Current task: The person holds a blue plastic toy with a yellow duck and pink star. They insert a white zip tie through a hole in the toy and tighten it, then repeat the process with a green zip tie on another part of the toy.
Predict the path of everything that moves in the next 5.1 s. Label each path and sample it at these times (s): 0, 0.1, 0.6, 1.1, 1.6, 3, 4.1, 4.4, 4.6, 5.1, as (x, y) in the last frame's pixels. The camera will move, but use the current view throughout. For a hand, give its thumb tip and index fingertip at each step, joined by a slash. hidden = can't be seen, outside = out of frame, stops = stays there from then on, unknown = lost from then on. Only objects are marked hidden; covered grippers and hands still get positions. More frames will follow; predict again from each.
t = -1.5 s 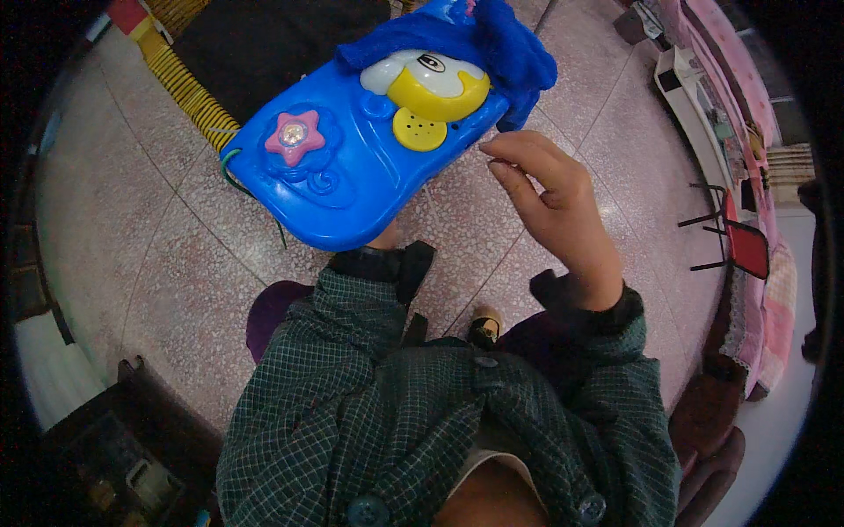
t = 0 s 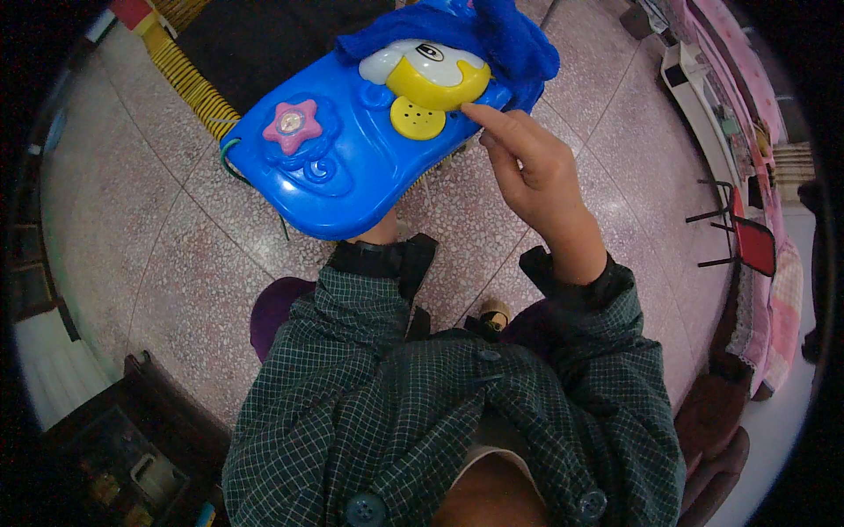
blue plastic toy tray with yellow duck and pink star: (380, 121) (380, 122) (379, 121) (380, 119) (381, 117) (384, 116) (378, 92) (373, 57) (370, 61) (373, 77)
white zip tie: hidden hidden hidden hidden hidden hidden (425, 190) (408, 193) (405, 187) (419, 181)
left hand: (355, 86)/(341, 76) (354, 87)/(342, 77) (357, 89)/(347, 79) (354, 87)/(347, 78) (359, 89)/(353, 80) (370, 84)/(370, 75) (388, 102)/(399, 100) (353, 101)/(364, 98) (351, 98)/(364, 93) (370, 96)/(377, 73)
right hand: (496, 139)/(473, 109) (498, 138)/(474, 109) (501, 134)/(476, 106) (496, 136)/(476, 106) (496, 135)/(476, 105) (465, 154)/(453, 145) (492, 118)/(480, 102) (498, 96)/(490, 86) (487, 108)/(480, 98) (486, 109)/(484, 100)

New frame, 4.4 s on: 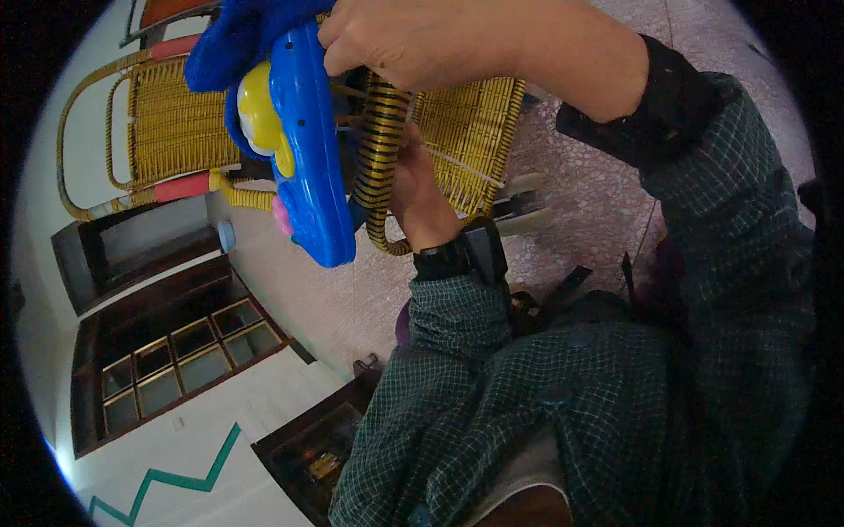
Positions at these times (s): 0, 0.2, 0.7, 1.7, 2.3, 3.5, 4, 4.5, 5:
blue plastic toy tray with yellow duck and pink star: (303, 132) (309, 131) (314, 139) (322, 146) (326, 151) (321, 146) (316, 154) (349, 130) (350, 148)
white zip tie: (467, 169) (461, 164) (461, 156) (450, 138) (464, 139) (461, 134) (469, 138) (426, 115) (367, 88)
left hand: (354, 139)/(364, 127) (352, 138)/(361, 124) (353, 133)/(351, 107) (338, 132)/(337, 110) (311, 116)/(310, 99) (308, 108)/(308, 94) (313, 106)/(310, 96) (316, 109)/(313, 99) (353, 99)/(341, 94)
right hand: (381, 71)/(376, 66) (398, 81)/(393, 75) (396, 85)/(397, 73) (402, 82)/(394, 81) (416, 79)/(395, 79) (404, 67)/(383, 69) (411, 66)/(382, 69) (356, 103)/(341, 90) (315, 89)/(313, 86)

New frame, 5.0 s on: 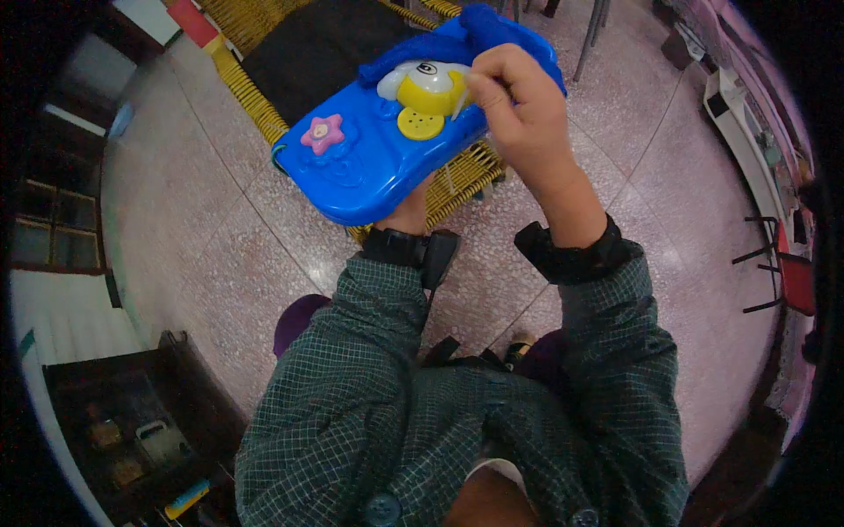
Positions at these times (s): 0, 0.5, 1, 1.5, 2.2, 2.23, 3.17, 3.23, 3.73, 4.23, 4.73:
white zip tie: (458, 105) (491, 89) (510, 154) (506, 130) (485, 138) (487, 136) (494, 103) (492, 104) (473, 103) (476, 111) (466, 116)
left hand: (416, 97)/(407, 85) (444, 154)/(457, 152) (455, 170)/(466, 166) (460, 170)/(469, 162) (453, 169)/(460, 170) (451, 168)/(458, 167) (449, 158)/(456, 149) stops
right hand: (474, 82)/(472, 78) (541, 55)/(526, 53) (553, 125)/(540, 139) (510, 139)/(499, 148) (486, 173)/(488, 183) (487, 168)/(488, 176) (498, 119)/(497, 120) (494, 124)/(495, 123) (460, 137)/(476, 134) (458, 140)/(479, 133) (450, 146)/(475, 141)

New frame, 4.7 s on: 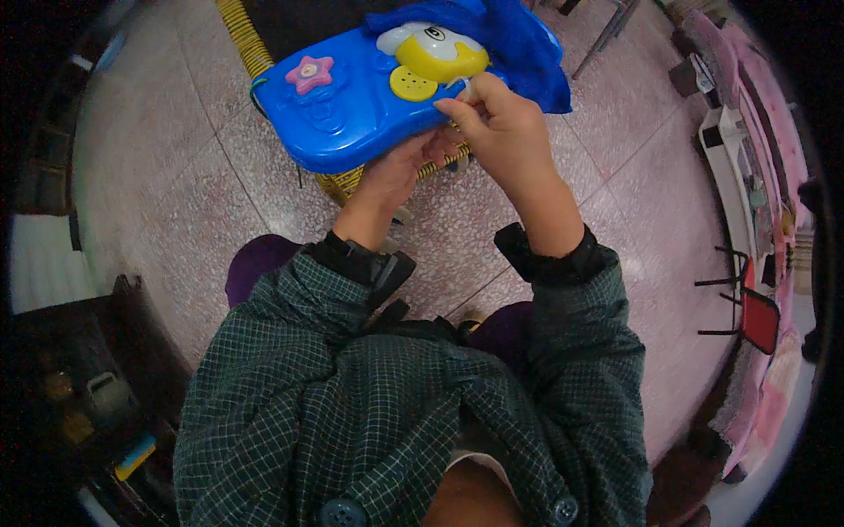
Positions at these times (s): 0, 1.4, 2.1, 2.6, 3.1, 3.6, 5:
white zip tie: (462, 82) (435, 124) (436, 124) (458, 125) (450, 138) (468, 109) (447, 122)
right hand: (440, 107)/(466, 107) (442, 145)/(446, 143) (448, 149)/(450, 147) (465, 147)/(465, 159) (460, 164)/(460, 159) (481, 129)/(476, 132) (458, 139)/(460, 139)

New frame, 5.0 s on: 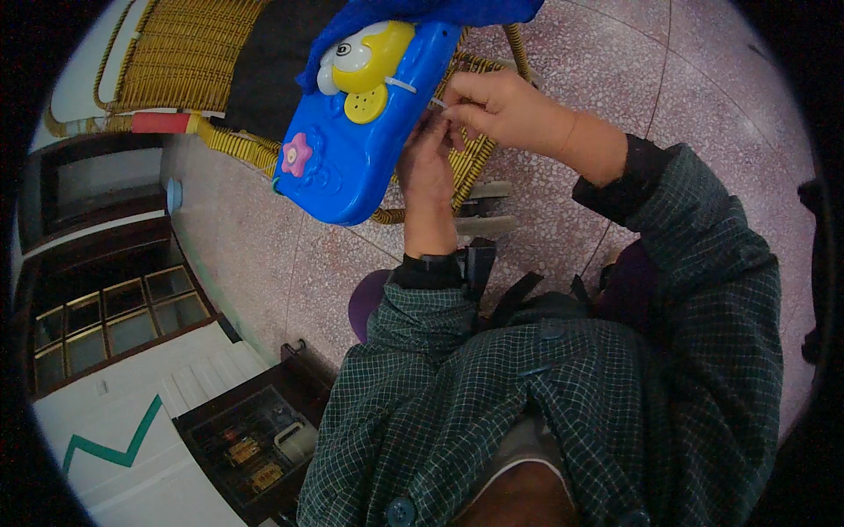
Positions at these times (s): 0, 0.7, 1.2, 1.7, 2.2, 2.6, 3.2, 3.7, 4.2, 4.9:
left hand: (440, 114)/(434, 105) (462, 119)/(463, 111) (461, 118)/(460, 119) (461, 119)/(462, 126) (465, 121)/(467, 124) (461, 132)/(462, 131) (464, 113)/(463, 108) (446, 113)/(446, 109) (460, 119)/(461, 117) (462, 122)/(464, 124)
right hand: (453, 114)/(457, 111) (457, 117)/(461, 114) (448, 118)/(451, 106) (458, 105)/(457, 95) (465, 131)/(459, 121) (461, 124)/(461, 121) (472, 127)/(476, 129) (465, 139)/(472, 132) (483, 118)/(478, 111) (455, 127)/(460, 128)

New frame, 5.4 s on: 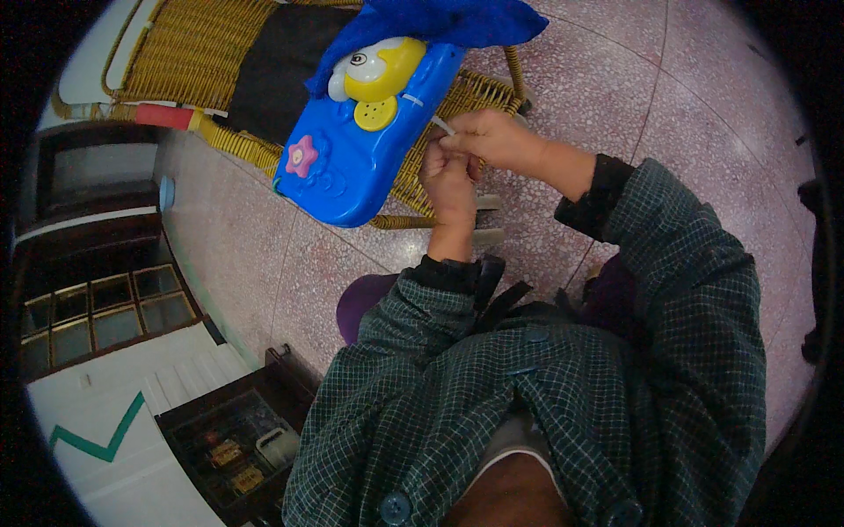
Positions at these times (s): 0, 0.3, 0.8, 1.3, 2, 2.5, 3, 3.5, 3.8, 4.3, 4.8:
white zip tie: (442, 125) (441, 125) (432, 118) (450, 123) (478, 110) (448, 118) (453, 119) (455, 112) (426, 116) stops
left hand: (461, 142)/(459, 134) (463, 141)/(463, 139) (460, 128)/(462, 129) (467, 153)/(469, 153) (448, 123)/(459, 133) (458, 123)/(451, 104) (466, 121)/(462, 109) (464, 118)/(460, 106) (430, 120)/(421, 104) (430, 124)/(434, 122) (421, 119)/(435, 116)
right hand: (442, 143)/(450, 152) (440, 141)/(449, 149) (424, 131)/(424, 126) (460, 139)/(468, 137) (513, 83)/(505, 115) (489, 89)/(482, 118) (502, 94)/(495, 122) (502, 94)/(500, 124) (470, 105)/(468, 133) (469, 102)/(464, 130) (463, 108)/(467, 136)

